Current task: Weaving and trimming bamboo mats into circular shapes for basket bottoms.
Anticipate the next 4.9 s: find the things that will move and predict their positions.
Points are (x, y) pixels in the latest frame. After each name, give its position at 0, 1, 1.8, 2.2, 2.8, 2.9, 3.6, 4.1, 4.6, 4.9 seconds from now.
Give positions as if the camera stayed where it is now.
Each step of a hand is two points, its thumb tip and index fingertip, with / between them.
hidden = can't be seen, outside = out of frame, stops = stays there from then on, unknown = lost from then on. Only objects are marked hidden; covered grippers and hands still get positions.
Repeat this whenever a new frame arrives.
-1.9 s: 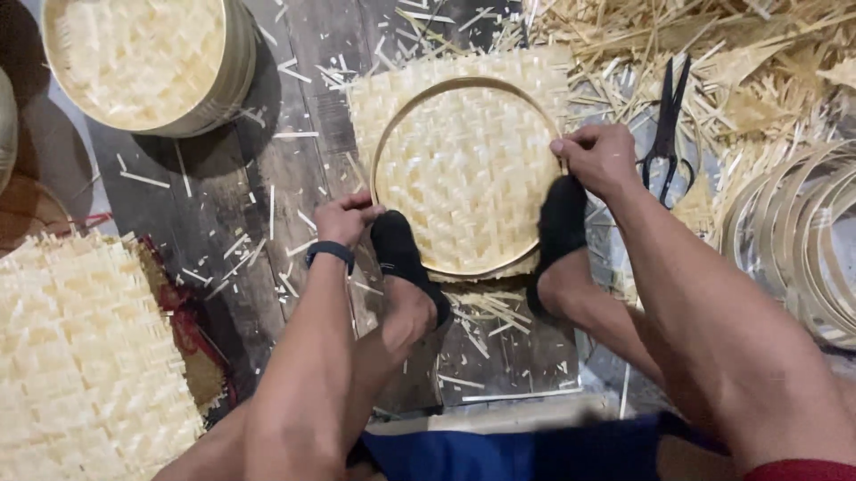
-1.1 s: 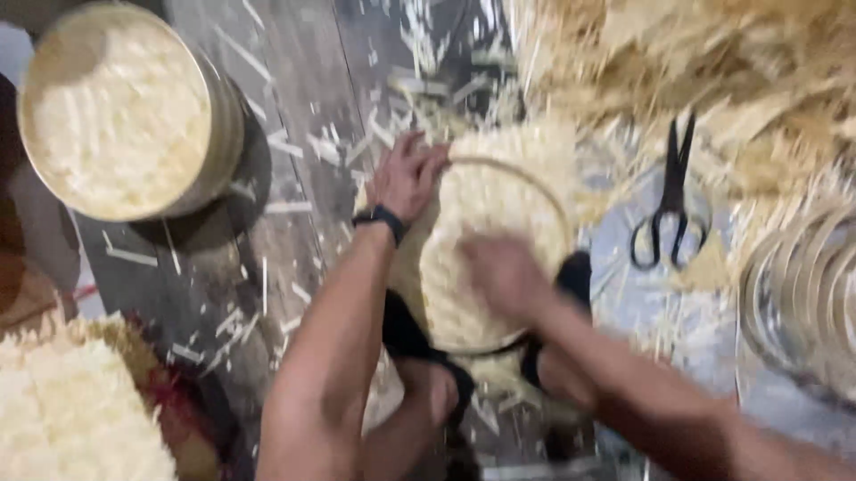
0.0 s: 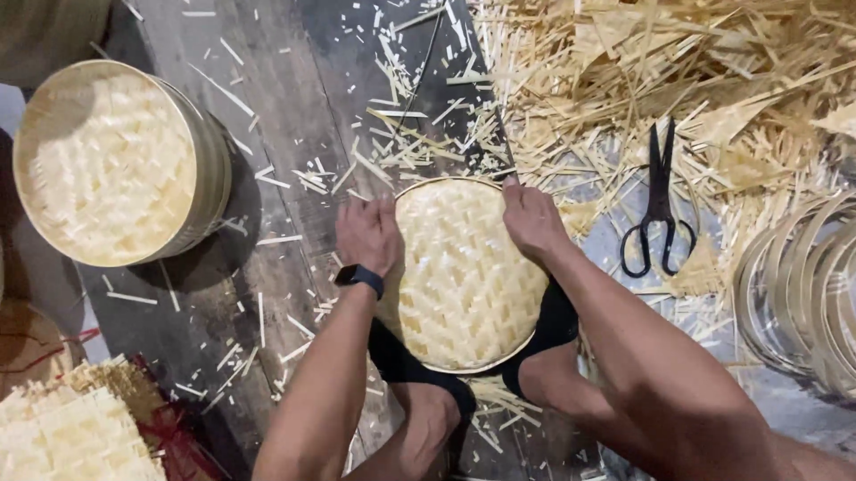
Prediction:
woven bamboo mat: (461, 277) (445, 265) (477, 282) (477, 291) (474, 285) (473, 284) (467, 281) (469, 288) stops
bamboo hoop: (461, 277) (445, 267) (476, 285) (476, 291) (469, 288) (468, 287) (467, 278) (468, 284) (470, 291) (474, 289)
black scissors: (658, 207) (658, 207) (658, 207) (641, 202) (573, 248) (557, 239) (577, 218) (588, 236) (575, 223) (578, 220)
left hand: (393, 197)/(388, 207) (333, 277)/(338, 270) (364, 269)/(370, 261) (519, 250)/(434, 248) (520, 301)/(489, 239) (519, 304)/(488, 241) (506, 325)/(516, 259) (537, 294)/(467, 251) (527, 314)/(479, 260) (515, 329)/(482, 267)
right hand: (508, 178)/(513, 212) (597, 269)/(589, 267) (595, 247)/(581, 242) (622, 251)/(657, 234) (587, 281)/(618, 263) (574, 270)/(608, 254) (608, 241)/(628, 232) (598, 253)/(618, 232) (610, 243)/(621, 227) (616, 230)/(621, 223)

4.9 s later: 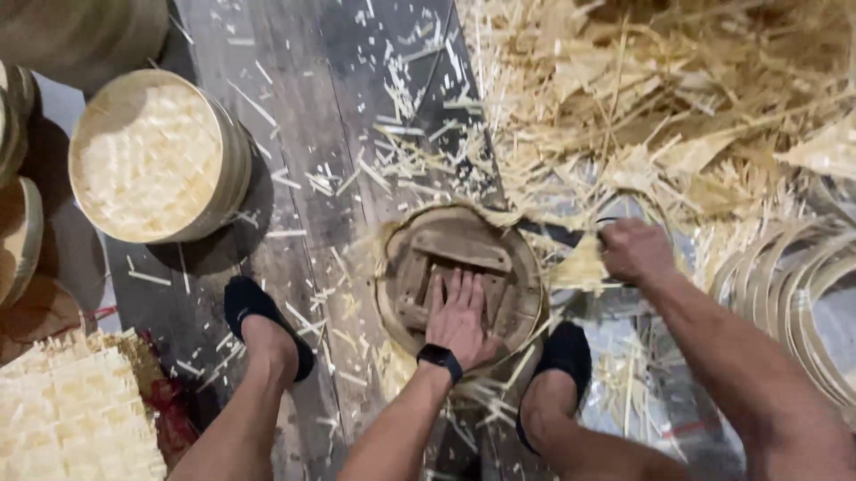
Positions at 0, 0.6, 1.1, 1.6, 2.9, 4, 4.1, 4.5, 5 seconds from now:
bamboo hoop: (460, 291) (458, 291) (456, 296) (457, 296) (450, 301) (452, 299) (453, 301) (456, 307) (456, 310)
round wooden mold: (460, 291) (458, 291) (456, 296) (457, 296) (450, 301) (452, 299) (453, 301) (456, 307) (456, 310)
black scissors: (562, 237) (564, 236) (545, 238) (553, 238) (545, 243) (505, 228) (498, 228) (529, 250) (537, 248)
left hand: (497, 331)/(468, 272) (464, 329)/(478, 287) (515, 314)/(464, 260) (499, 327)/(474, 263) (504, 328)/(468, 283) (476, 363)/(478, 304) (473, 361)/(476, 306) (459, 380)/(481, 323) (459, 379)/(484, 326)
right hand: (598, 246)/(603, 240) (579, 252)/(603, 239) (577, 264)/(575, 231) (580, 259)/(588, 230) (574, 265)/(587, 253) (541, 253)/(564, 225) (534, 253)/(556, 231) (561, 278)/(568, 258) (561, 276)/(587, 260)

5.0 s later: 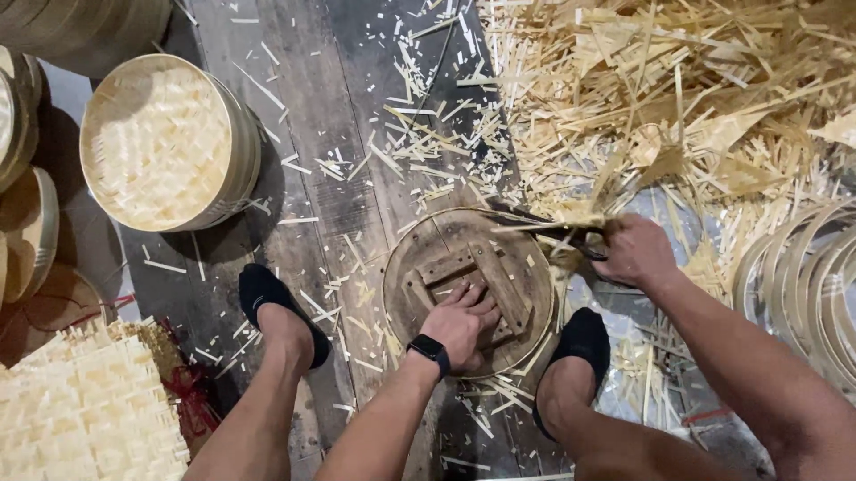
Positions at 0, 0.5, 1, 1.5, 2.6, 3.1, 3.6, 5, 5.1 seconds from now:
woven bamboo mat: hidden hidden hidden hidden hidden hidden (444, 227) (435, 203) (380, 176)
bamboo hoop: (469, 293) (468, 294) (482, 293) (480, 291) (476, 264) (469, 268) (444, 227) (435, 203) (380, 176)
round wooden mold: (469, 293) (467, 295) (484, 294) (483, 291) (477, 264) (469, 266) (552, 274) (488, 283) (471, 262)
black scissors: (555, 230) (575, 190) (648, 173) stops
left hand: (472, 362)/(498, 310) (465, 358)/(492, 317) (512, 207)/(498, 206) (512, 214)/(492, 215) (450, 341)/(447, 343) (437, 328)/(418, 325) (388, 276)/(372, 248) (428, 295)/(447, 276) (378, 269)/(392, 257)
right hand: (579, 258)/(607, 242) (611, 217)/(621, 210) (573, 264)/(578, 261) (548, 275)/(554, 280) (549, 289)/(555, 293) (549, 266)/(566, 247) (635, 245)/(596, 228) (556, 296)/(551, 313) (556, 294)/(552, 312)

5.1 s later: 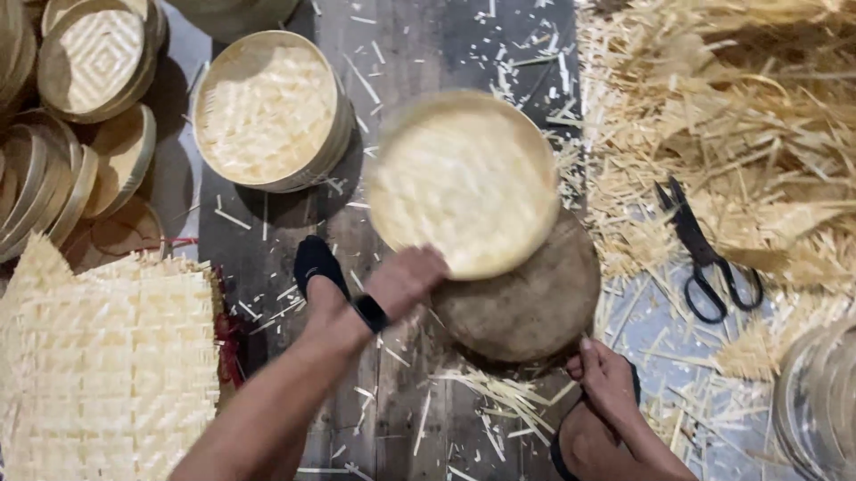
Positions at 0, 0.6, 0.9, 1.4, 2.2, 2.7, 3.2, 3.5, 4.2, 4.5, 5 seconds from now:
woven bamboo mat: (463, 184) (255, 97) (252, 101) (277, 106) stops
bamboo hoop: (463, 184) (255, 97) (252, 101) (277, 106) stops
round wooden mold: (519, 287) (501, 262) (501, 262) (501, 262) (501, 262) (501, 262) (501, 262) (501, 262) hidden hidden hidden
woven bamboo mat: (110, 374) (110, 374) (110, 374) (100, 388) (68, 150) (515, 274) (516, 265) (571, 282) (512, 259) (513, 254) (519, 252)
left hand: (424, 271)/(441, 263) (293, 170)/(309, 152) (288, 173)/(299, 155) (278, 294)/(239, 233) (409, 318)/(412, 282) (462, 288)/(448, 276) (442, 273)/(419, 265) (542, 332)/(550, 328) (443, 266)/(427, 264) (450, 261)/(423, 251) (455, 257)/(424, 238)
right hand: (584, 342)/(574, 358) (586, 342)/(576, 356) (584, 339)/(575, 355) (585, 330)/(573, 352) (616, 307)/(586, 308) (603, 300)/(609, 298) (522, 310)/(526, 269) (519, 314)/(522, 279) (733, 311)/(780, 291) outside outside

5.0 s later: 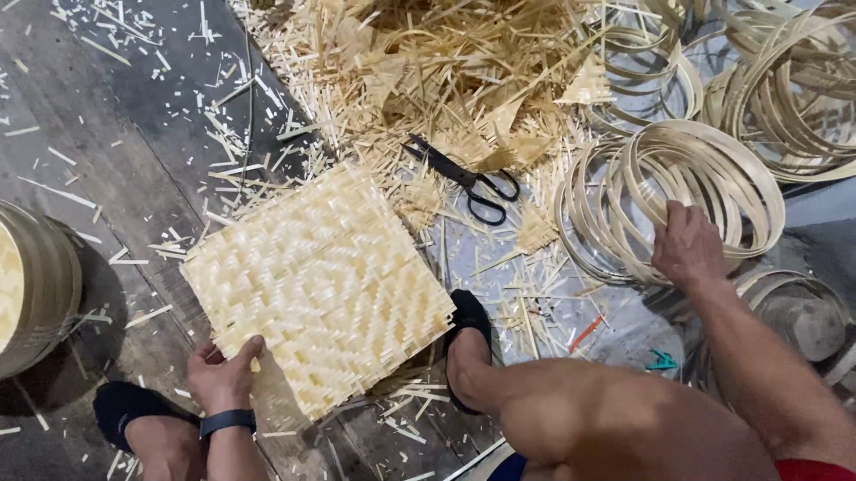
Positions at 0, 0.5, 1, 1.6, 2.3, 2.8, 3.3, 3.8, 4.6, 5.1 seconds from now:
bamboo hoop: (705, 191) (704, 183) (687, 184) (355, 139) (320, 263) (312, 243) (283, 276) (309, 293) (314, 293) (319, 296)
left hand: (256, 340)/(212, 346) (253, 340)/(213, 343) (256, 340)/(214, 345) (251, 278)/(294, 255) (169, 327)/(203, 332) (193, 334)/(220, 344) (177, 370)/(178, 348) (240, 354)/(227, 355) (249, 359)/(239, 359) (246, 357)/(235, 357)
right hand: (657, 230)/(669, 202) (679, 204)/(686, 198) (671, 206)/(674, 205) (433, 265)/(416, 245) (332, 121)/(370, 147) (357, 127)/(383, 159) (363, 228)/(363, 215) (367, 243)/(371, 235) (371, 245)/(379, 237) (329, 319)/(330, 297)

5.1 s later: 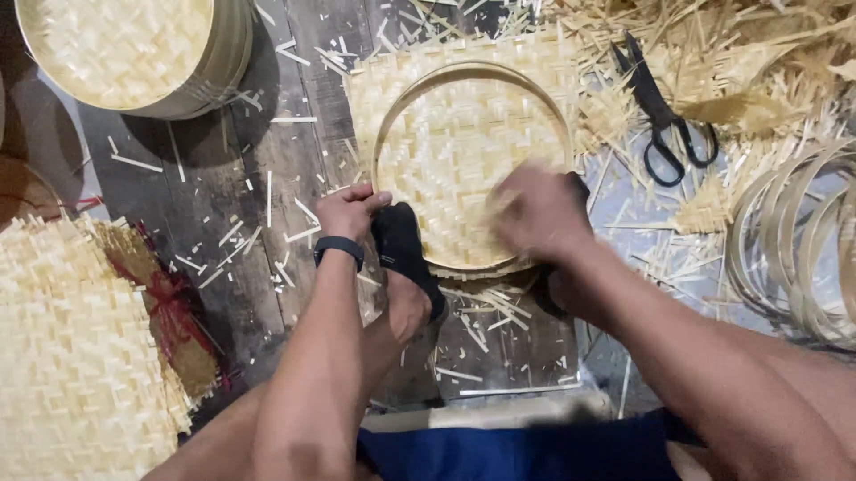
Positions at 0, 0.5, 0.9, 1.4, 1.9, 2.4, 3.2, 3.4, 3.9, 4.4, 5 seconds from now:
round wooden mold: hidden hidden hidden hidden hidden hidden hidden hidden (484, 168) (472, 203) (450, 183)
black scissors: (661, 114) (661, 114) (661, 114) (661, 114) (661, 114) (661, 114) (661, 114) (661, 114) (661, 114) (661, 114) (630, 152)
woven bamboo mat: (464, 154) (464, 154) (475, 140) (472, 154) (475, 181) (469, 178) (463, 142) (463, 142) (479, 152) (471, 201) (453, 176)
bamboo hoop: (472, 167) (477, 153) (479, 158) (472, 161) (475, 183) (470, 178) (463, 146) (463, 146) (480, 168) (471, 205) (449, 184)
left hand: (385, 188)/(374, 182) (388, 182)/(372, 174) (465, 55)/(455, 32) (458, 62)/(450, 56) (468, 58)/(456, 79) (452, 68)/(437, 86) (323, 124)/(329, 142) (335, 145)/(340, 168) (338, 167)/(363, 153) (417, 160)/(374, 155) (510, 180)/(474, 124)
right hand: (501, 205)/(514, 183) (476, 223)/(484, 231) (448, 272)/(452, 206) (486, 120)/(489, 94) (516, 69)/(518, 74) (540, 84)/(538, 126) (765, 50)/(781, 75) (646, 152)/(659, 159) (634, 145)/(588, 147) (622, 166)/(631, 151) (633, 193)/(646, 183)

